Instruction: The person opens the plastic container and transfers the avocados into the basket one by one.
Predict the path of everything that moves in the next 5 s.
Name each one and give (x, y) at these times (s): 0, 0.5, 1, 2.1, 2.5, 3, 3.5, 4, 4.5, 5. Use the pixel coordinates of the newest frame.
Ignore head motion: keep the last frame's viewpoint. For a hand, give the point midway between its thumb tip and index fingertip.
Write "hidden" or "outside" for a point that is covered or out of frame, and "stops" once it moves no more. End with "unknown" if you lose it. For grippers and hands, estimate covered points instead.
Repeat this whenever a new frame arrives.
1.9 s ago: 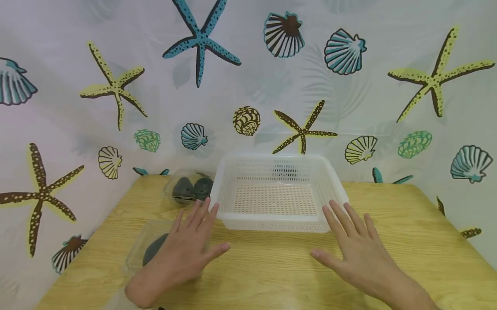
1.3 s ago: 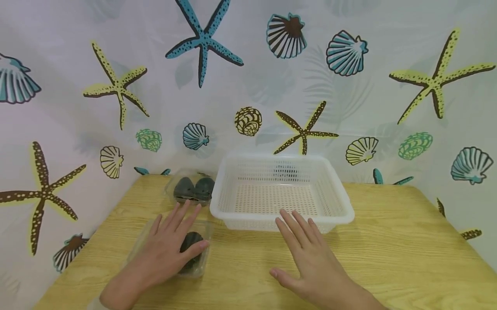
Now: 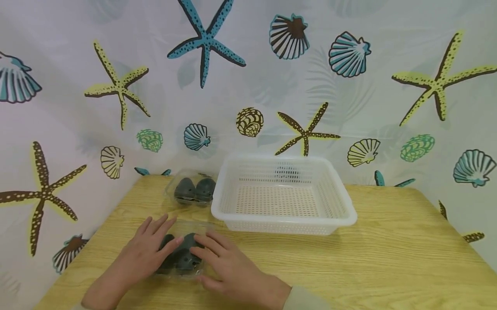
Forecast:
clear plastic clamshell container: (171, 251) (176, 252) (190, 257) (232, 262) (243, 263) (256, 264) (274, 266) (279, 266) stops
dark green avocado: (188, 252) (192, 254) (205, 258) (247, 264) (257, 265) (270, 266) (289, 267) (294, 267) (297, 267) (302, 274)
dark green avocado: (164, 254) (169, 255) (181, 259) (219, 264) (229, 264) (243, 265) (263, 267) (268, 269) (266, 265) (264, 262)
left hand: (185, 225) (189, 230) (200, 234) (233, 241) (244, 242) (256, 243) (271, 247) (279, 254) (294, 277) (294, 278)
right hand: (199, 257) (203, 261) (216, 266) (258, 271) (269, 269) (282, 269) (301, 268) (309, 263) (316, 253) (320, 266)

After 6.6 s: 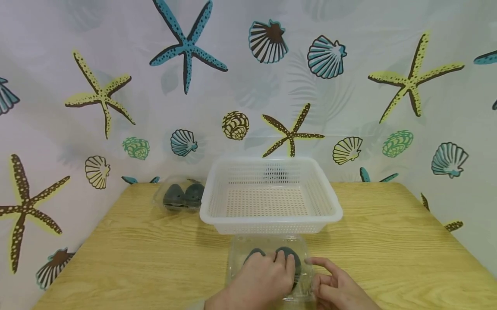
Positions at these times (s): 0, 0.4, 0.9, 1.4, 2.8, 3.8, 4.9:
dark green avocado: (287, 268) (287, 268) (287, 268) (287, 268) (287, 268) (271, 283) (270, 283)
left hand: (289, 256) (281, 242) (276, 214) (263, 216) (254, 274) stops
right hand: (305, 268) (307, 270) (308, 272) (308, 274) (314, 271) (271, 277) (276, 272)

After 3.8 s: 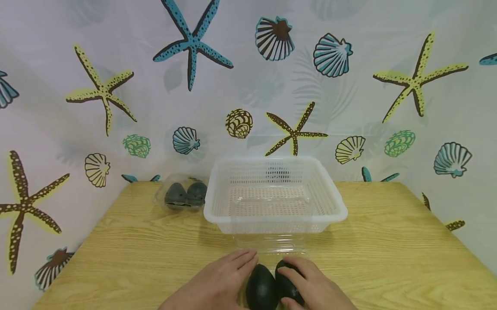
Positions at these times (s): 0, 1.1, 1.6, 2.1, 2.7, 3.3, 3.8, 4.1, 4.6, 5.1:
dark green avocado: (290, 283) (288, 283) (288, 282) (289, 285) (292, 284) (303, 278) (318, 269) (328, 259) (336, 234) (330, 209)
right hand: (278, 276) (282, 272) (278, 272) (274, 281) (277, 277) (286, 268) (300, 259) (308, 250) (318, 225) (315, 202)

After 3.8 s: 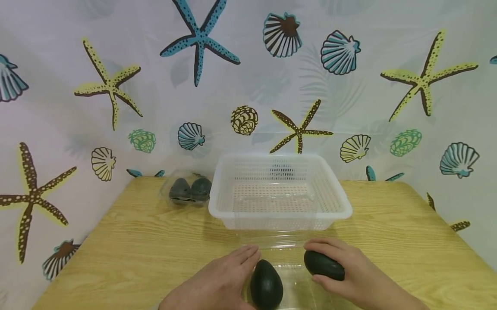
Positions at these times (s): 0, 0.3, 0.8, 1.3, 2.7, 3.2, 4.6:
dark green avocado: (324, 265) (333, 256) (341, 231) (336, 207) (311, 197) (308, 202) (313, 206)
right hand: (305, 256) (313, 248) (323, 222) (320, 200) (301, 191) (297, 198) (312, 192)

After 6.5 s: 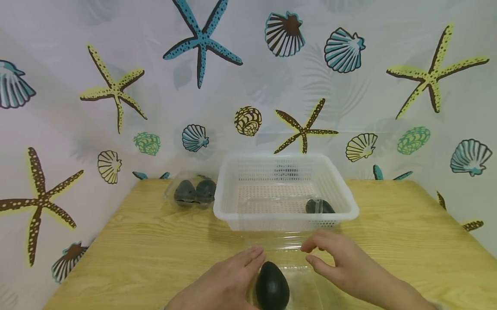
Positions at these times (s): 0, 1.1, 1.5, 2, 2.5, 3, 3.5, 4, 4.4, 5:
dark green avocado: (273, 286) (273, 287) (280, 290) (285, 292) (281, 288) (281, 286) (286, 276) (297, 268) (311, 257) (328, 242)
right hand: (302, 251) (276, 284) (273, 281) (273, 280) (267, 280) (267, 279) (272, 267) (280, 260) (295, 247) (311, 236)

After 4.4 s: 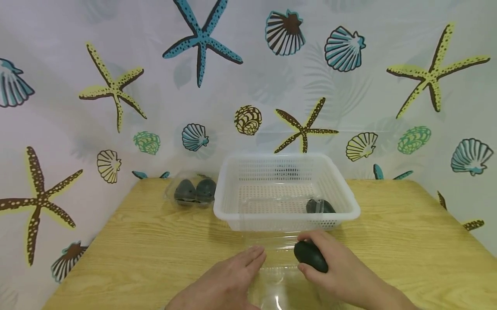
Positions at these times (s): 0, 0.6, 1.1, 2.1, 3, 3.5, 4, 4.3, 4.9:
dark green avocado: (311, 257) (329, 242) (341, 223) (341, 199) (327, 191) (312, 191) (304, 198) (303, 201) (295, 207)
right hand: (295, 247) (312, 236) (322, 217) (322, 200) (315, 185) (301, 187) (291, 197) (290, 200) (293, 203)

